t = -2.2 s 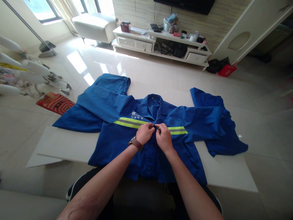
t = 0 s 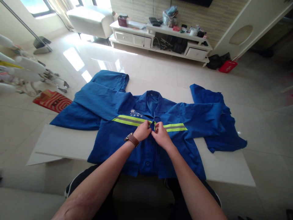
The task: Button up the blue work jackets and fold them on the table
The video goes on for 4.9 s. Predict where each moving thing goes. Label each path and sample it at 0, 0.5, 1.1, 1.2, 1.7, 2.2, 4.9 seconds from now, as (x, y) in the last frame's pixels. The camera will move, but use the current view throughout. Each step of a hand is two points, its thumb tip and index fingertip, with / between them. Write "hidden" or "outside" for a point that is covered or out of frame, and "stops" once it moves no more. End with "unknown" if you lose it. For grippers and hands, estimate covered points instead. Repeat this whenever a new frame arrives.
left hand: (150, 128)/(151, 125) (149, 133)/(154, 129) (144, 183)/(148, 179) (145, 187)/(148, 181) (151, 176)/(151, 175) (140, 178)/(141, 177) (156, 130)/(155, 120)
right hand: (152, 132)/(154, 126) (159, 141)/(158, 140) (160, 186)/(156, 185) (162, 182)/(157, 178) (172, 188)/(169, 166) (173, 184)/(169, 164) (277, 146)/(274, 144)

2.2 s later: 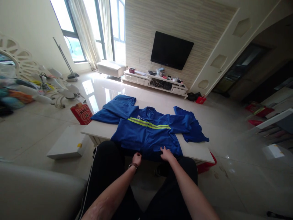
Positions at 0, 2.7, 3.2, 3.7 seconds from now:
blue long-sleeved work jacket: (146, 132) (148, 129) (151, 123) (148, 128)
left hand: (142, 156)/(142, 156) (153, 127)/(152, 122) (154, 114)/(154, 114) (141, 115)/(140, 115)
right hand: (163, 157)/(161, 147) (215, 133)/(212, 131) (205, 101)/(206, 98) (173, 134)/(176, 130)

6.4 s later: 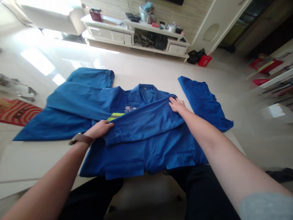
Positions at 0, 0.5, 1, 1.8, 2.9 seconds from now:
blue long-sleeved work jacket: (146, 130) (142, 129) (145, 129) (149, 132) (136, 146)
right hand: (169, 103)/(169, 98) (202, 165)/(192, 153) (241, 215)/(226, 194) (239, 215)/(223, 194) unknown

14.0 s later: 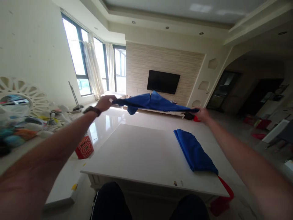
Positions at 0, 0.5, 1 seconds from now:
blue short-sleeved work jacket: (151, 103) (145, 154) (143, 156)
left hand: (115, 102)/(116, 102) (108, 171)/(112, 168) (107, 161)/(99, 160)

